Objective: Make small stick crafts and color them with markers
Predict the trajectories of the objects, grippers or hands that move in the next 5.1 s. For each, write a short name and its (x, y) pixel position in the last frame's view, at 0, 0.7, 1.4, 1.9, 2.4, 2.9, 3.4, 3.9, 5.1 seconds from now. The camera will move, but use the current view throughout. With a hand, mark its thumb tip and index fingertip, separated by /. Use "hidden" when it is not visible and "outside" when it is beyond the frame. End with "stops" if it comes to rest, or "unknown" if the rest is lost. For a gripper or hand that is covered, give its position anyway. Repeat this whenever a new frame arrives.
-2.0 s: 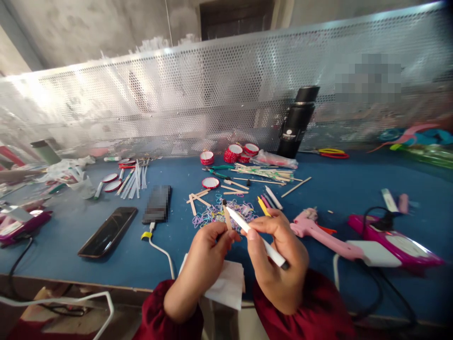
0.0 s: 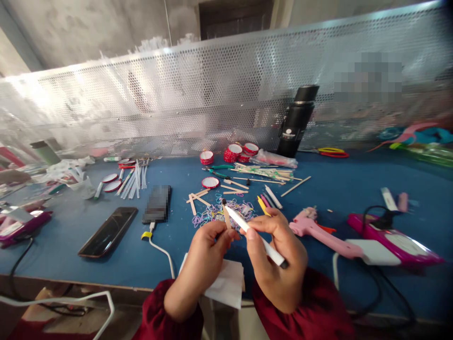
white marker with black end: (256, 236) (259, 233) (245, 211) (238, 210) (233, 213) (232, 211) (234, 208) (231, 209) (202, 203)
wooden craft stick with black tip: (227, 216) (226, 215) (226, 206) (227, 201) (223, 201) (221, 199) (222, 200) (220, 205) (188, 203)
left hand: (236, 229)/(235, 244) (235, 228)/(236, 241) (232, 224)/(238, 230) (230, 222)/(238, 225) (227, 218)/(230, 224) (223, 215)/(228, 220) (224, 216)/(229, 220) (226, 223)/(225, 226) (202, 213)/(202, 218)
right hand: (250, 229)/(249, 230) (253, 224)/(253, 227) (221, 218)/(228, 208) (221, 215)/(226, 215) (219, 216)/(223, 217) (218, 214)/(223, 215) (221, 213)/(223, 213) (221, 214)/(221, 216) (226, 220)/(219, 197)

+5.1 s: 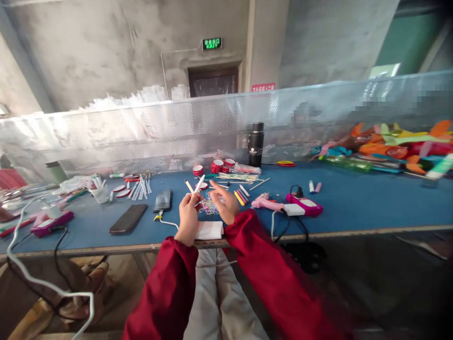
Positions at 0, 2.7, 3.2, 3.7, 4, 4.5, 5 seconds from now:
white marker with black end: (198, 187) (175, 188) (177, 187) (184, 184) (190, 184) (205, 180) (212, 191)
wooden craft stick with black tip: (190, 187) (165, 195) (167, 194) (175, 189) (179, 188) (197, 183) (182, 182)
left hand: (198, 191)/(198, 197) (176, 195)/(178, 200) (176, 195)/(179, 199) (183, 192)/(186, 197) (188, 191)/(190, 196) (205, 189)/(203, 195) (189, 185)/(190, 191)

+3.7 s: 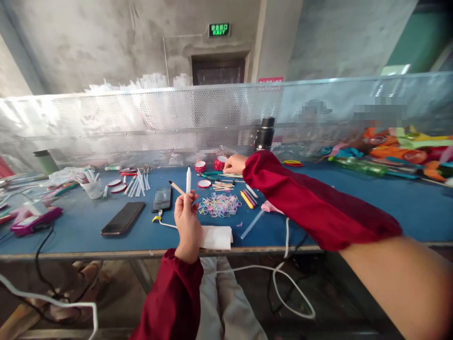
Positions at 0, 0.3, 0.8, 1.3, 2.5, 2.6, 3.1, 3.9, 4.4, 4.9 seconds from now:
white marker with black end: (188, 183) (195, 183) (213, 179) (218, 191) (225, 220) (225, 220) (246, 192) (238, 199) stops
wooden craft stick with black tip: (178, 189) (182, 187) (203, 182) (186, 181) (199, 179) (198, 181) (213, 188) (222, 196) stops
left hand: (187, 192)/(190, 197) (193, 191)/(194, 196) (213, 190)/(210, 197) (194, 185)/(195, 191) (209, 183)/(209, 191) (209, 184)/(209, 192) (220, 193)/(219, 198) (228, 204)/(225, 205) stops

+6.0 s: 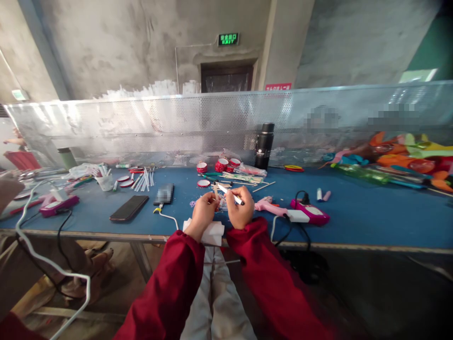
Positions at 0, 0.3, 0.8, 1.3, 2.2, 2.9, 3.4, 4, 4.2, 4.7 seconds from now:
white marker with black end: (230, 195) (244, 191) (262, 192) (238, 194) (236, 196) (239, 194) (246, 192) (240, 188) (230, 187) (230, 187)
wooden craft stick with black tip: (215, 193) (209, 190) (198, 186) (220, 191) (221, 196) (217, 192) (202, 189) (192, 189) (193, 189) (196, 190)
left hand: (221, 201)/(218, 201) (214, 196)/(212, 196) (209, 190)/(207, 193) (222, 203)/(222, 204) (224, 205)/(222, 206) (220, 198)/(219, 205) (208, 191)/(208, 196) (198, 193)/(198, 192) (199, 193)/(199, 192) (203, 191)/(204, 191)
right hand: (229, 191)/(229, 196) (239, 188)/(238, 186) (244, 188)/(254, 185) (221, 196)/(227, 191) (223, 194)/(229, 190) (225, 193)/(230, 190) (234, 189)/(238, 186) (234, 194)/(230, 188) (232, 193)/(225, 190) (230, 196)/(225, 191)

